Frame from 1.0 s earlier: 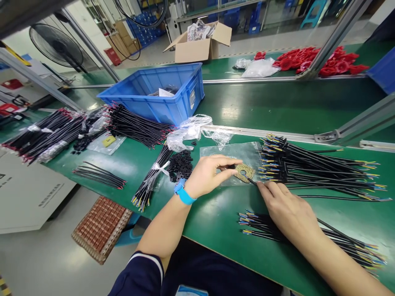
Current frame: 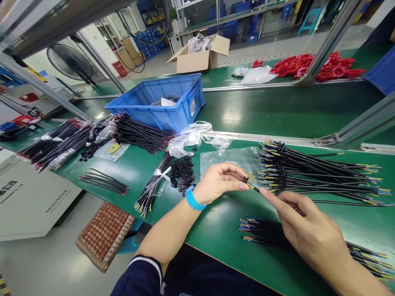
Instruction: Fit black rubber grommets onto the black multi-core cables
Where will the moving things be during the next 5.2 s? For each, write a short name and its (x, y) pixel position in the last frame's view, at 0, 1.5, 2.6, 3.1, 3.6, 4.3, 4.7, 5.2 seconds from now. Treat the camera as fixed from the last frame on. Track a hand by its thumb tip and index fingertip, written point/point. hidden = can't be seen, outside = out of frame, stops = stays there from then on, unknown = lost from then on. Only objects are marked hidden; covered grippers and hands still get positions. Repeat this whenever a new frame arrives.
black multi-core cable: (287, 206) (304, 220) hidden hidden hidden hidden hidden hidden
black rubber grommet: (246, 179) (271, 202) hidden hidden hidden hidden hidden hidden
black multi-core cable: hidden hidden hidden hidden (296, 207) (296, 210) (285, 219) (288, 230)
black rubber grommet: hidden hidden hidden (217, 203) (224, 188) (227, 191) (229, 194) (238, 209)
left hand: (252, 190)/(243, 178) (249, 199)/(246, 169) (216, 200)/(216, 198) (223, 203)/(225, 200) (232, 198)/(228, 183) (231, 196)/(231, 185) (229, 199)/(233, 190) (250, 220)/(247, 203)
right hand: (286, 204)/(265, 192) (281, 206)/(276, 203) (272, 226)/(274, 230) (262, 225)/(261, 224) (269, 197)/(266, 195) (270, 197)/(263, 188) (268, 206)/(261, 194) (271, 225)/(254, 212)

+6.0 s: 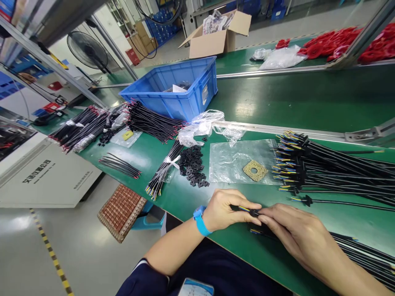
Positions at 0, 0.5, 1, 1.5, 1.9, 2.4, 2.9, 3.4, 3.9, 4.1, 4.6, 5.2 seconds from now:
black multi-core cable: (302, 230) (293, 227) (290, 226) (309, 223) (347, 179) (355, 174) hidden hidden hidden hidden hidden hidden
black rubber grommet: (254, 213) (256, 212) (254, 213) (271, 205) (301, 170) hidden hidden hidden hidden hidden hidden hidden
black multi-core cable: hidden hidden hidden hidden hidden hidden hidden hidden (319, 219) (317, 215) (314, 217) (290, 211)
black rubber grommet: hidden hidden hidden hidden (206, 183) (218, 197) (225, 194) (232, 176) (233, 180) (235, 181) (234, 180) (237, 183)
left hand: (261, 225)/(260, 207) (261, 223)/(259, 205) (262, 226)/(261, 204) (193, 180)/(191, 170) (204, 184)/(204, 179) (217, 198)/(215, 199) (225, 196)/(228, 192) (233, 181)/(233, 175) (236, 184)/(235, 178) (236, 184)/(236, 178) (237, 184)/(237, 178) (240, 187)/(237, 181)
right hand: (263, 216)/(261, 222) (264, 215)/(256, 217) (261, 215)/(255, 217) (284, 215)/(277, 211) (315, 177)/(308, 169) (329, 171)/(327, 162) (283, 221)/(280, 221) (280, 216)/(279, 218) (279, 200)/(276, 196) (282, 192)/(267, 179) (282, 193)/(263, 175) (274, 201)/(272, 184)

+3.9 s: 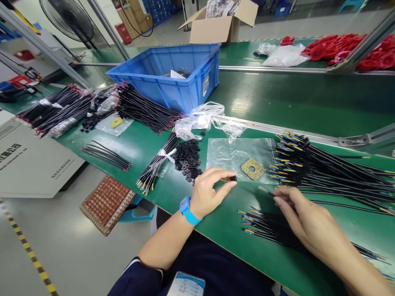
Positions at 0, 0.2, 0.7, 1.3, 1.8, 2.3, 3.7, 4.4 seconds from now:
black multi-core cable: (315, 220) (312, 216) (310, 218) (291, 213) (297, 218) (288, 222) hidden hidden
black rubber grommet: (233, 178) (235, 179) (234, 179) (237, 182) (243, 192) (253, 205) hidden hidden
left hand: (235, 182)/(236, 176) (236, 183)/(236, 176) (237, 183)/(237, 177) (242, 186)/(236, 180) (249, 200)/(244, 190) (253, 208)/(250, 201) (195, 181)/(192, 179) (205, 190)/(206, 188)
right hand: (276, 200)/(273, 196) (279, 192)/(265, 179) (279, 193)/(262, 175) (272, 201)/(277, 185) (272, 211)/(263, 198) (262, 209)/(259, 206) unknown

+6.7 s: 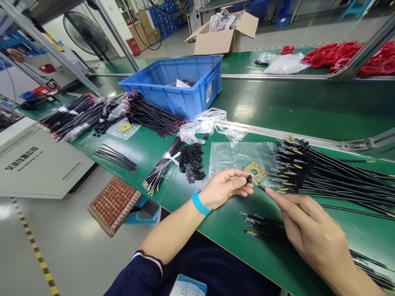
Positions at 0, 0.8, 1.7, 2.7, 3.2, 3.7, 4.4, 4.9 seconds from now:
black multi-core cable: (302, 214) (310, 219) (315, 216) (318, 224) (302, 234) (302, 228) stops
black rubber grommet: (249, 178) (253, 186) (254, 188) (254, 187) (259, 199) (265, 210) stops
left hand: (248, 179)/(249, 178) (258, 192)/(254, 184) (260, 191)/(254, 186) (262, 192)/(253, 186) (268, 209)/(260, 195) (276, 225)/(270, 209) (273, 226)/(272, 208) (273, 227)/(271, 208)
right hand: (283, 204)/(271, 188) (300, 213)/(276, 191) (294, 207)/(289, 189) (294, 214)/(286, 195) (280, 213)/(274, 209) (270, 212)/(267, 221) (271, 215)/(262, 215) (273, 217)/(264, 214)

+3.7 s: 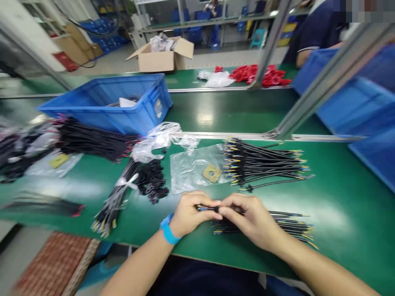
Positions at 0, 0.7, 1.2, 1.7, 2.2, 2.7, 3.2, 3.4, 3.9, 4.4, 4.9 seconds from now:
black multi-core cable: (242, 213) (242, 213) (241, 214) (269, 160) hidden hidden hidden hidden hidden hidden hidden
black multi-core cable: hidden hidden hidden hidden hidden (252, 201) (264, 204) (263, 205) (239, 206) (240, 204) (245, 208)
black rubber grommet: hidden hidden hidden hidden hidden (190, 180) (190, 182) (190, 181) (195, 184) (199, 186) (205, 191)
left hand: (224, 219)/(221, 206) (222, 221)/(223, 204) (222, 222)/(223, 204) (164, 198)/(165, 192) (161, 200)/(166, 194) (195, 182)/(193, 180) (195, 185)/(197, 177) (195, 186)/(196, 177) (195, 190)/(196, 180) (199, 191)/(203, 181) (205, 195)/(208, 185)
right hand: (219, 209)/(219, 218) (219, 212)/(215, 214) (220, 213)/(216, 213) (256, 159)/(253, 154) (244, 209)/(241, 207) (234, 195)/(232, 193) (237, 190)/(226, 184) (238, 189)/(226, 181) (232, 199)/(215, 191) (240, 199)/(215, 193) (233, 202)/(219, 196)

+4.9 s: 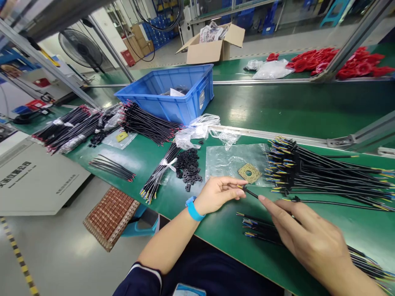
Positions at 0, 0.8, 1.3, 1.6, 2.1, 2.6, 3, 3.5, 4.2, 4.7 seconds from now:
black multi-core cable: (296, 220) (279, 222) (289, 227) (290, 228) (334, 196) (348, 166) hidden hidden hidden hidden
black rubber grommet: (244, 187) (252, 207) (254, 210) (255, 214) (299, 190) hidden hidden hidden hidden hidden
black multi-core cable: hidden hidden hidden hidden hidden hidden hidden hidden (300, 223) (314, 221)
black rubber grommet: hidden hidden hidden hidden hidden (197, 178) (198, 177) (211, 170) (222, 169) (228, 174)
left hand: (245, 192)/(246, 182) (261, 214)/(256, 205) (262, 226)/(258, 202) (260, 227)/(261, 208) (236, 201)/(237, 182) (193, 176)/(195, 176) (194, 176)/(195, 173) (210, 172)/(214, 170) (226, 173)/(227, 166) (236, 183)/(234, 169)
right hand: (278, 208)/(262, 197) (254, 210)/(252, 207) (264, 215)/(257, 214) (264, 216)/(255, 215) (302, 197)/(295, 183) (325, 165)/(319, 152) (275, 230)/(274, 227) (272, 228)/(269, 226) (268, 207)/(262, 204) (276, 196)/(260, 187)

